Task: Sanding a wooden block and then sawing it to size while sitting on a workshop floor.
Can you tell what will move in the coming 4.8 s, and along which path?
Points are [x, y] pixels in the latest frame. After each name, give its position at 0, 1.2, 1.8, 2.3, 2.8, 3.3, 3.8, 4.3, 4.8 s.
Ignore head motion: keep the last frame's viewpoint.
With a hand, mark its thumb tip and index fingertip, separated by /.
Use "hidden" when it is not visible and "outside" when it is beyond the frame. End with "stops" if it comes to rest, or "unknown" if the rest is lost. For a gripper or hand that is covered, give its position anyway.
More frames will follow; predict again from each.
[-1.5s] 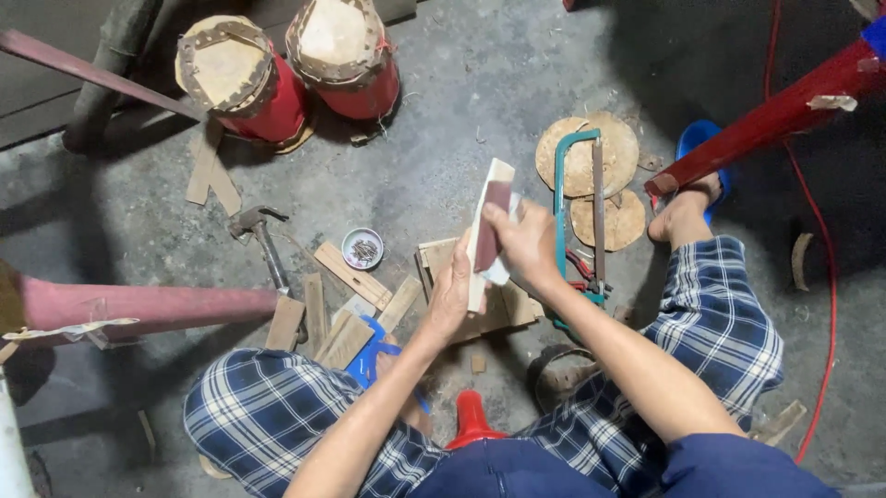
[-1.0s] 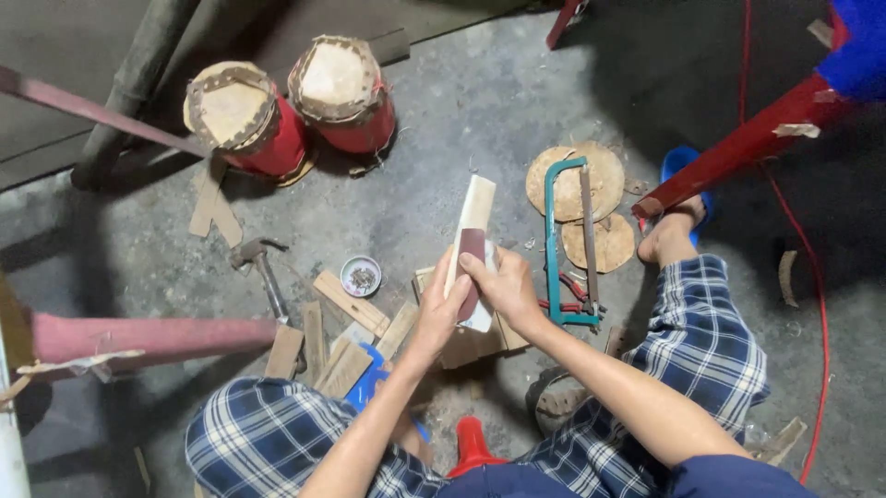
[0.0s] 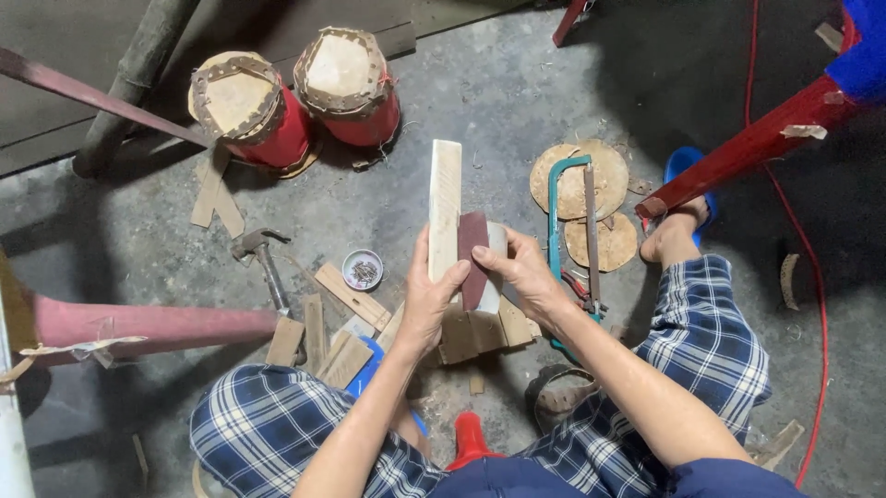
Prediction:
pale wooden block: [444, 214] [433, 210] [449, 222] [459, 236] [470, 241] [474, 245] [475, 246] [475, 245] [468, 241]
folded maroon sandpaper: [475, 259] [469, 273] [484, 280] [498, 257] [500, 249] [503, 248] [500, 251] [497, 251] [482, 273]
left hand: [472, 261]/[434, 217] [465, 257]/[421, 216] [478, 270]/[448, 233] [463, 260]/[456, 240] [460, 261]/[463, 236] [451, 256]/[468, 237] [447, 257]/[469, 239] [458, 263]/[471, 238] [449, 260]/[457, 231]
right hand: [464, 249]/[466, 240] [467, 252]/[467, 248] [468, 249]/[469, 245] [480, 239]/[486, 235] [486, 228]/[491, 236] [485, 234]/[492, 240] [488, 237]/[494, 240] [481, 225]/[491, 242] [466, 245]/[479, 270]

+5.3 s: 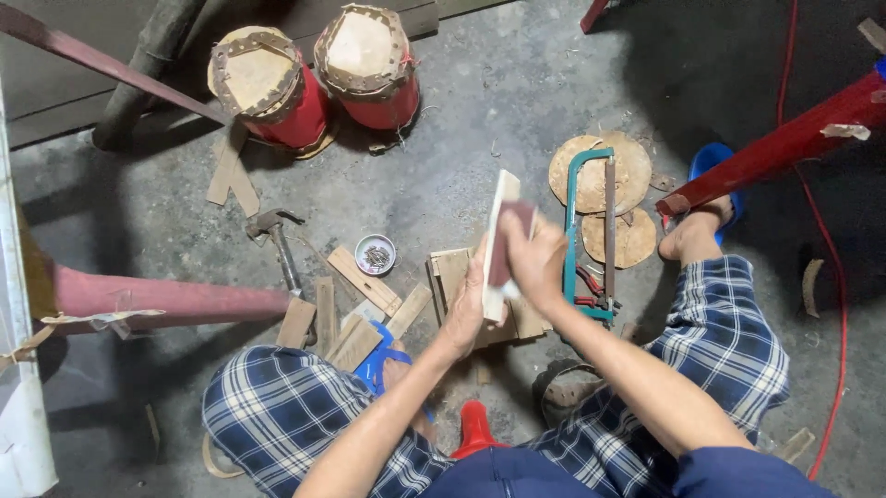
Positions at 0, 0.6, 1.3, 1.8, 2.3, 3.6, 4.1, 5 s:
folded maroon sandpaper: [509, 243] [498, 269] [494, 272] [494, 270] [500, 252] [521, 219] [532, 207] [523, 218]
left hand: [470, 251]/[489, 227] [458, 252]/[477, 222] [457, 251]/[476, 224] [461, 250]/[479, 221] [461, 254]/[476, 223] [485, 270]/[492, 242] stops
right hand: [502, 214]/[508, 243] [486, 240]/[495, 272] [482, 240]/[494, 276] [483, 236]/[492, 273] [491, 219]/[504, 248] [517, 187]/[526, 215] [535, 180]/[538, 200] [516, 189]/[523, 208]

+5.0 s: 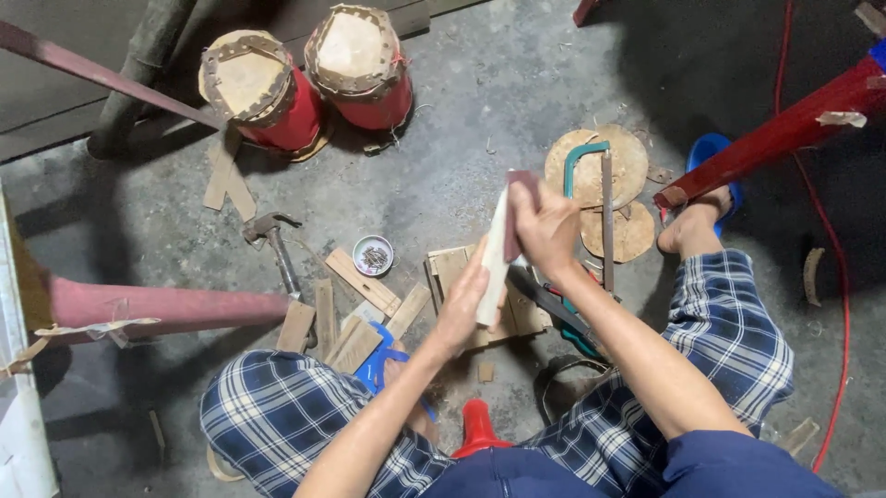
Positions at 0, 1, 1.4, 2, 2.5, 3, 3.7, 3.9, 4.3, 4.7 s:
pale wooden block: [497, 252] [483, 232] [479, 234] [481, 235] [479, 234] [473, 227] [476, 229] [501, 247] [477, 232] [414, 216]
folded maroon sandpaper: [518, 214] [484, 262] [489, 251] [495, 240] [491, 248] [478, 261] [487, 240] [555, 175] [605, 213] [629, 259]
left hand: [485, 264]/[490, 232] [465, 253]/[475, 222] [453, 249]/[466, 221] [456, 252]/[469, 222] [454, 252]/[466, 220] [445, 245]/[459, 218] [456, 248]/[465, 218] [480, 269]/[485, 234] [477, 269]/[464, 226] [417, 263]/[401, 222]
right hand: [511, 185]/[518, 204] [469, 230]/[484, 259] [475, 217]/[490, 248] [489, 212]/[502, 242] [481, 219]/[496, 246] [464, 232]/[477, 254] [479, 209]/[485, 232] [553, 156]/[557, 170] [613, 192]/[617, 195] [626, 239]/[634, 243]

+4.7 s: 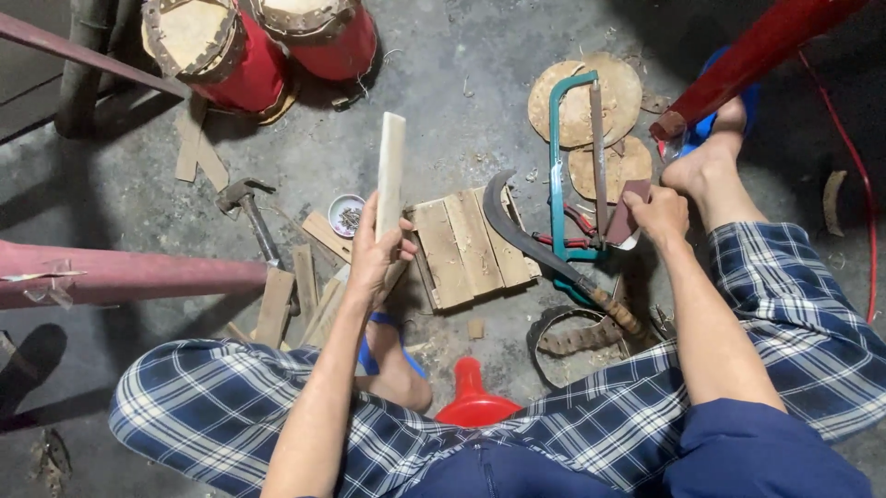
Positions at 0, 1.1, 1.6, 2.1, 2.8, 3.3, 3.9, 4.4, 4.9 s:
pale wooden block: [390, 183] [404, 211] [415, 214] [432, 224] [423, 216] [416, 220] [409, 230] stops
folded maroon sandpaper: [629, 214] [609, 207] stops
curved sickle knife: [558, 266] [648, 221] [640, 235] stops
teal hacksaw: [574, 184] [574, 184] [574, 184] [551, 188] [499, 180] [408, 180] [361, 155] [359, 170] [366, 181]
tan wooden slat: [336, 241] [336, 241] [336, 241] [336, 241] [336, 241] [336, 241] [336, 241] [317, 251] [301, 259]
left hand: [398, 232]/[378, 191] [393, 230]/[397, 213] [405, 236]/[402, 218] [420, 244]/[422, 215] [430, 232]/[417, 204] [443, 223]/[434, 200] [447, 210]/[448, 195] [339, 266]/[334, 260] [369, 263]/[362, 264]
right hand: [626, 194]/[636, 198] [659, 245]/[678, 234] [552, 251]/[564, 257] [564, 269]/[588, 246] [566, 239]/[564, 233] [504, 254]/[500, 247] [484, 259]/[478, 251] [493, 260]/[486, 253] [495, 256]/[489, 252]

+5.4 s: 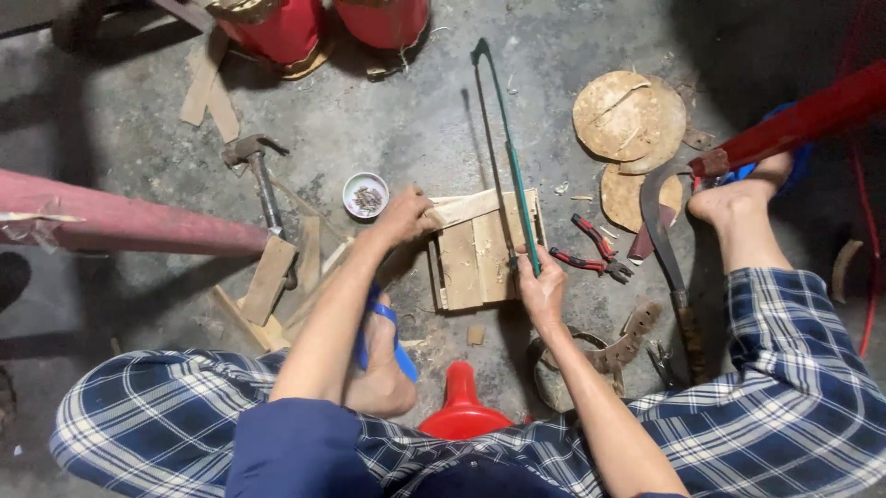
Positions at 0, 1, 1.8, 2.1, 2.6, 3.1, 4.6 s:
pale wooden block: [450, 213] [341, 231] [308, 260] stops
teal hacksaw: [507, 163] [500, 167] [508, 168] [504, 158] [491, 147] [481, 147] [478, 144]
tan wooden slat: [388, 252] [294, 291] [435, 224] [438, 214] [440, 216] stops
left hand: [440, 228]/[431, 215] [309, 250]/[311, 247] [470, 207]/[478, 183] [458, 220]/[465, 194] [466, 223]/[474, 193] [473, 203]/[470, 195] [476, 206]/[478, 202]
right hand: [522, 260]/[517, 253] [517, 258]/[512, 251] [515, 265]/[511, 255] [515, 253]/[512, 245] [512, 246]/[506, 237] [498, 245]/[491, 248] [490, 242]/[488, 242]

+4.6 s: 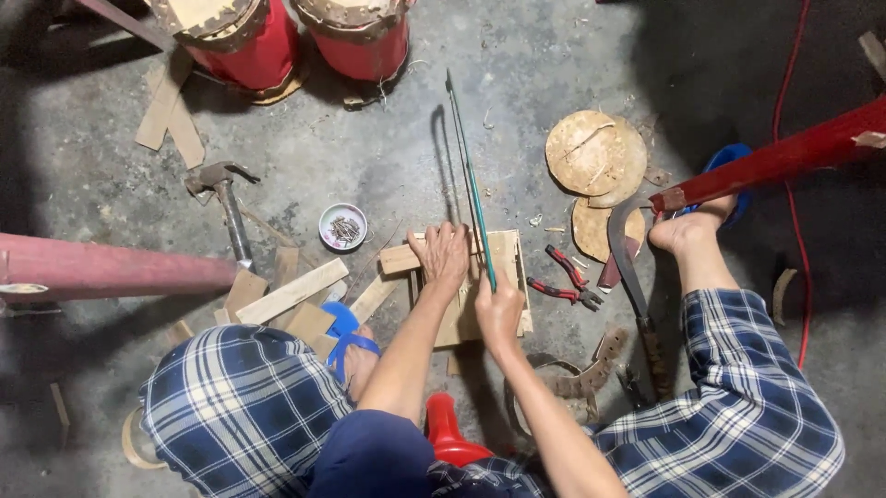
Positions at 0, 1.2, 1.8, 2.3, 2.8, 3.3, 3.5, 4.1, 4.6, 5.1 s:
teal hacksaw: [469, 181] [471, 154] [473, 159] [477, 169] [477, 174] [474, 159] [479, 161] [473, 150] [473, 155] [484, 177]
tan wooden slat: [431, 252] [431, 234] stops
left hand: [460, 237]/[462, 232] [462, 225]/[458, 209] [460, 222]/[458, 220] stops
right hand: [482, 275]/[480, 275] [486, 250]/[482, 242] [485, 249]/[482, 251] [484, 261]/[482, 266] [487, 265]/[484, 264] [484, 249]/[482, 248] [485, 259]/[483, 261] [486, 242]/[484, 245] [486, 244]/[483, 246] [490, 270]/[488, 267]

